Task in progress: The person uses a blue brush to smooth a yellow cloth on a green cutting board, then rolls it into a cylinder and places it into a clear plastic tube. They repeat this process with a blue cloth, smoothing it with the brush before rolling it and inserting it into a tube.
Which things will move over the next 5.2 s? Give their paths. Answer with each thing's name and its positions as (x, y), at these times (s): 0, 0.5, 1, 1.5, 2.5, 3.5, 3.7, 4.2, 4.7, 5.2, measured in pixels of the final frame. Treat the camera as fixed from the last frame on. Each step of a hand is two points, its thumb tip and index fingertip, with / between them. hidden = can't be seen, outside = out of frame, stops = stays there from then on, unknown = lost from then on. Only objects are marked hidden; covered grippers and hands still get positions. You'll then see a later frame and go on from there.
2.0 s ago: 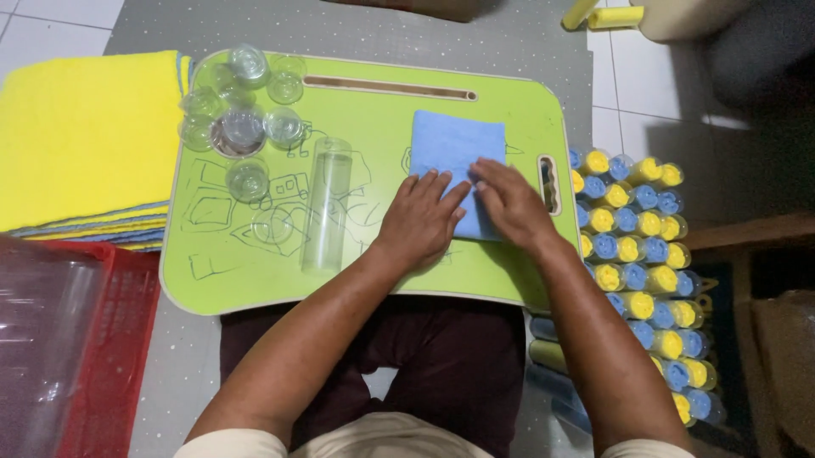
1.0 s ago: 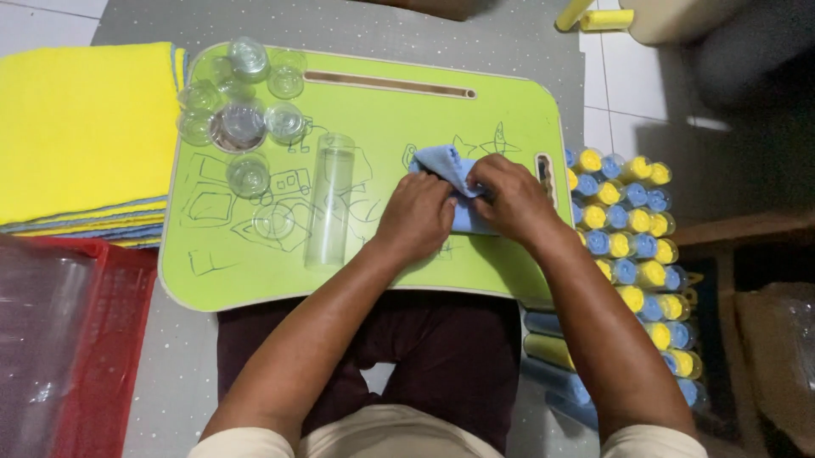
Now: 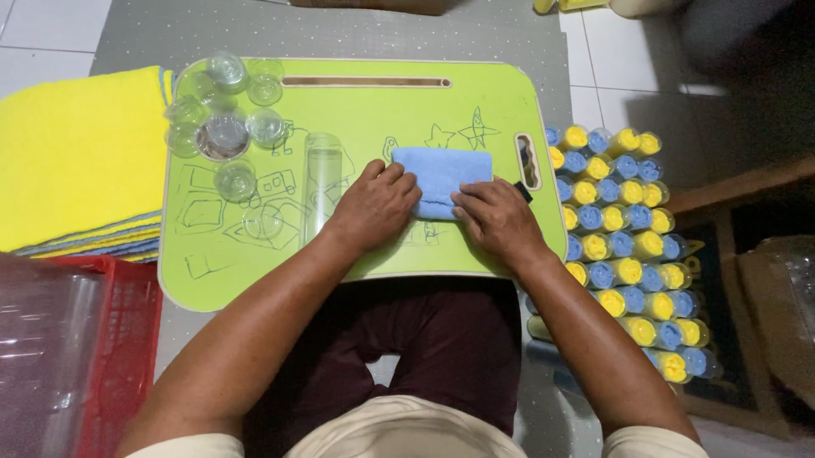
blue cloth: (441, 182) (442, 178) (442, 172) (440, 170) (426, 169) (423, 165) (424, 166) (424, 174) (408, 248) (368, 301)
left hand: (412, 216)/(412, 194) (420, 200)/(412, 199) (419, 200)/(415, 188) (423, 196)/(413, 190) (417, 189)/(406, 183) (413, 161)/(408, 164) (411, 160)/(409, 164) (414, 178)/(414, 163) (399, 256)/(401, 242) (347, 213)/(304, 167)
right hand: (454, 211)/(455, 199) (452, 210)/(455, 199) (457, 182)/(459, 177) (433, 206)/(436, 185) (428, 188)/(428, 170) (430, 164)/(436, 166) (427, 160)/(433, 161) (426, 181)/(429, 167) (418, 263)/(408, 231) (381, 315)/(371, 286)

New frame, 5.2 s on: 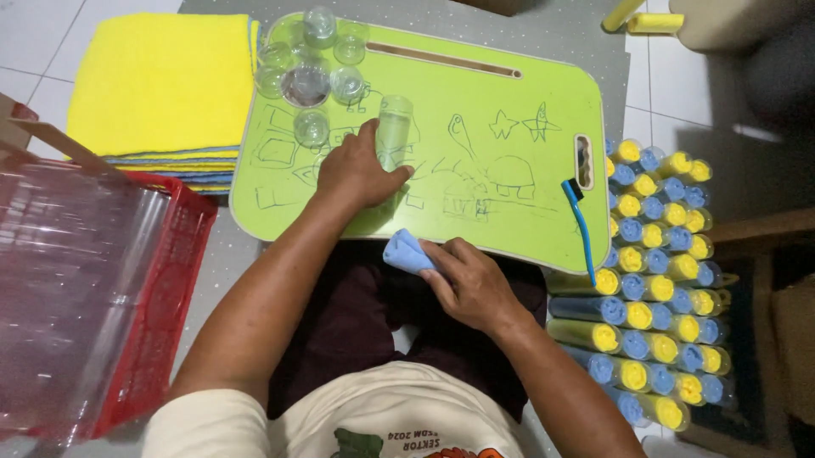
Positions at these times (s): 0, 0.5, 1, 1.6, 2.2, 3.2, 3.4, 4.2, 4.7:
blue cloth: (415, 257) (439, 239) (446, 225) (442, 214) (435, 216) (427, 211) (424, 201) (416, 188) (430, 196)
clear plastic tube: (391, 148) (414, 135) (404, 128) (394, 124) (398, 151) (397, 158) (404, 165) (405, 170) (422, 183)
left hand: (409, 172)/(374, 124) (437, 166)/(390, 130) (430, 154)/(374, 128) (420, 152)/(372, 134) (426, 178)/(384, 146) (428, 183)/(393, 150) (437, 190)/(405, 163) (431, 180)/(415, 175) (446, 184)/(428, 180)
right hand: (426, 272)/(421, 244) (446, 251)/(447, 220) (450, 246)/(444, 224) (440, 236)/(431, 216) (429, 232)/(455, 207) (449, 257)/(468, 232) (449, 249)/(470, 227) (454, 241)/(464, 236) (450, 273)/(448, 252)

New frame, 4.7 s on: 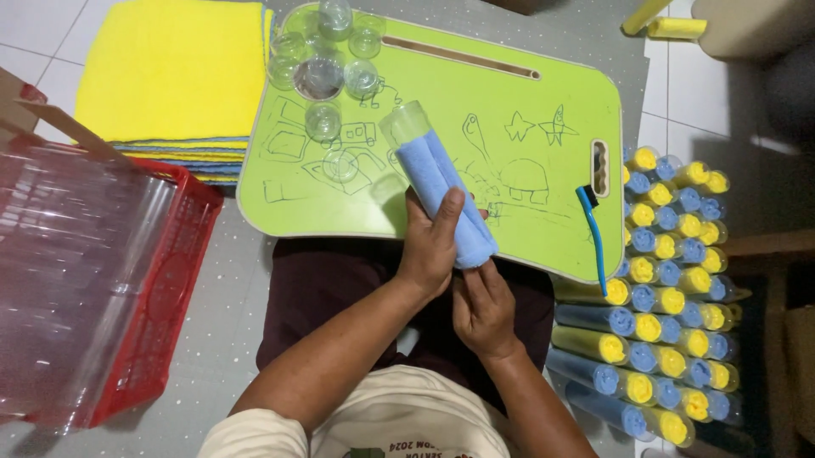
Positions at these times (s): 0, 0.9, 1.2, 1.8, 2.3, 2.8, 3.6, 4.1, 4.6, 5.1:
blue cloth: (444, 197) (441, 184) (449, 183) (464, 153) (472, 145) (472, 145) (479, 134) stops
clear plastic tube: (438, 184) (441, 184) (449, 183) (462, 156) (468, 149) (468, 149) (476, 141) stops
clear round lid: (340, 165) (340, 165) (340, 165) (348, 168) (366, 168) (444, 210) (483, 127) (484, 129) stops
left hand: (462, 187)/(443, 181) (445, 174)/(461, 186) (421, 160)/(480, 190) (361, 189)/(348, 173) (382, 172)/(374, 168) (428, 203)/(440, 203) (466, 145)/(461, 121) (471, 146)/(466, 123) stops
right hand: (460, 277)/(460, 256) (460, 259)/(494, 234) (452, 220)/(475, 183) (457, 166)/(494, 97) (467, 174)/(529, 108) (433, 226)/(453, 188) (486, 142)/(486, 103) (483, 157)/(483, 112) (482, 152)/(477, 113) (488, 154)/(479, 119)

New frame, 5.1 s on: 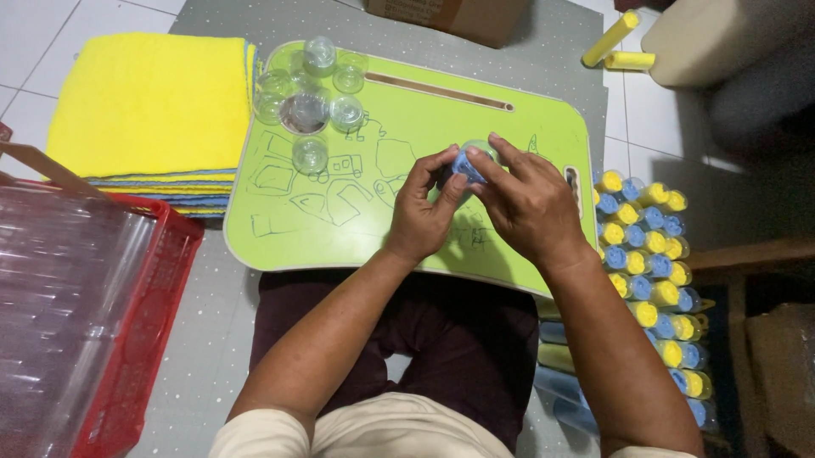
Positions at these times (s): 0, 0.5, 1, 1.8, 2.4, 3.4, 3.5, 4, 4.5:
blue cloth: (469, 168) (470, 169) (470, 167) (474, 169) (475, 168) outside outside outside (666, 437)
clear plastic tube: (467, 172) (468, 172) (469, 172) (472, 174) (472, 173) outside outside outside (666, 438)
clear round lid: (475, 160) (477, 161) (476, 162) (479, 164) (479, 162) outside outside outside (669, 438)
left hand: (462, 179)/(455, 153) (463, 182)/(456, 156) (468, 180)/(464, 156) (468, 185)/(460, 151) (475, 179)/(468, 149) outside outside outside/(685, 457) outside/(679, 448)
right hand: (473, 184)/(464, 152) (475, 185)/(464, 156) (477, 182)/(466, 158) (478, 192)/(469, 164) (467, 199)/(482, 155) outside outside outside (661, 457)/(699, 435)

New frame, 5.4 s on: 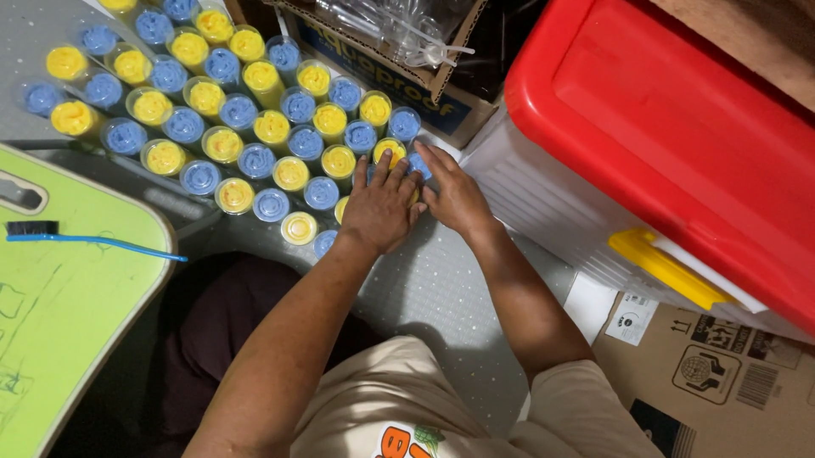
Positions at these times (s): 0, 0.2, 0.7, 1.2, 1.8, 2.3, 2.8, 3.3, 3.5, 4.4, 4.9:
blue brush with black bristles: (97, 240) (97, 240) (97, 240) (97, 240) (97, 240) (97, 240) (97, 240) (97, 240) (97, 240) (97, 240) (86, 203)
left hand: (427, 203)/(418, 177) (429, 205)/(418, 175) (245, 308)/(233, 274) outside outside outside unknown
right hand: (425, 192)/(415, 146) (429, 194)/(428, 147) (241, 296)/(221, 277) outside outside outside unknown

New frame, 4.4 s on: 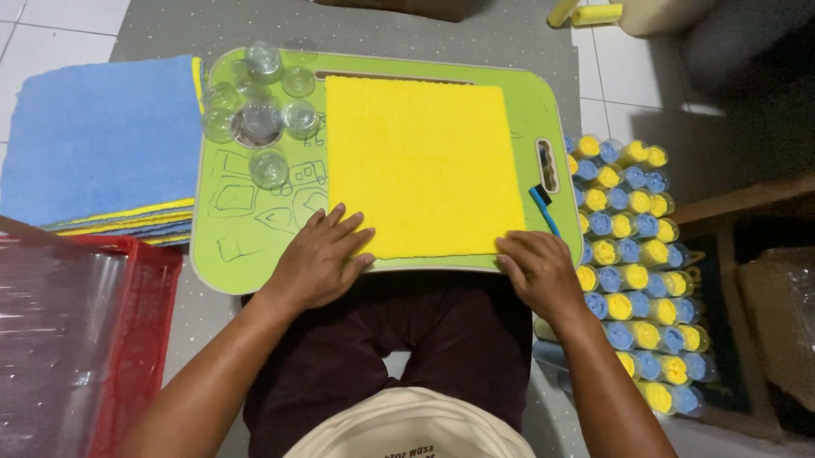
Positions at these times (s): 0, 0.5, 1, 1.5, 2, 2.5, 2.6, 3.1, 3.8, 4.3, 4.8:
blue brush with black bristles: (550, 221) (574, 220) (362, 262) (433, 264) (503, 244) (399, 243) (445, 246) (475, 226) (529, 240) (356, 207) (528, 226)
left hand: (372, 259)/(372, 234) (348, 249)/(346, 227) (344, 255)/(337, 223) (343, 257)/(334, 226) (340, 249)/(335, 226) (346, 249)/(341, 239) (345, 250)/(340, 238) (347, 242)/(345, 231) (349, 238)/(344, 227) (351, 226)/(343, 214) (348, 228)/(345, 215)
right hand: (505, 254)/(504, 241) (577, 235)/(582, 232) (372, 284)/(361, 251) (441, 284)/(435, 252) (497, 272)/(499, 240) (417, 271)/(405, 240) (458, 274)/(450, 243) (481, 259)/(476, 226) (532, 261)/(529, 234) (379, 235)/(363, 208) (529, 244)/(530, 221)

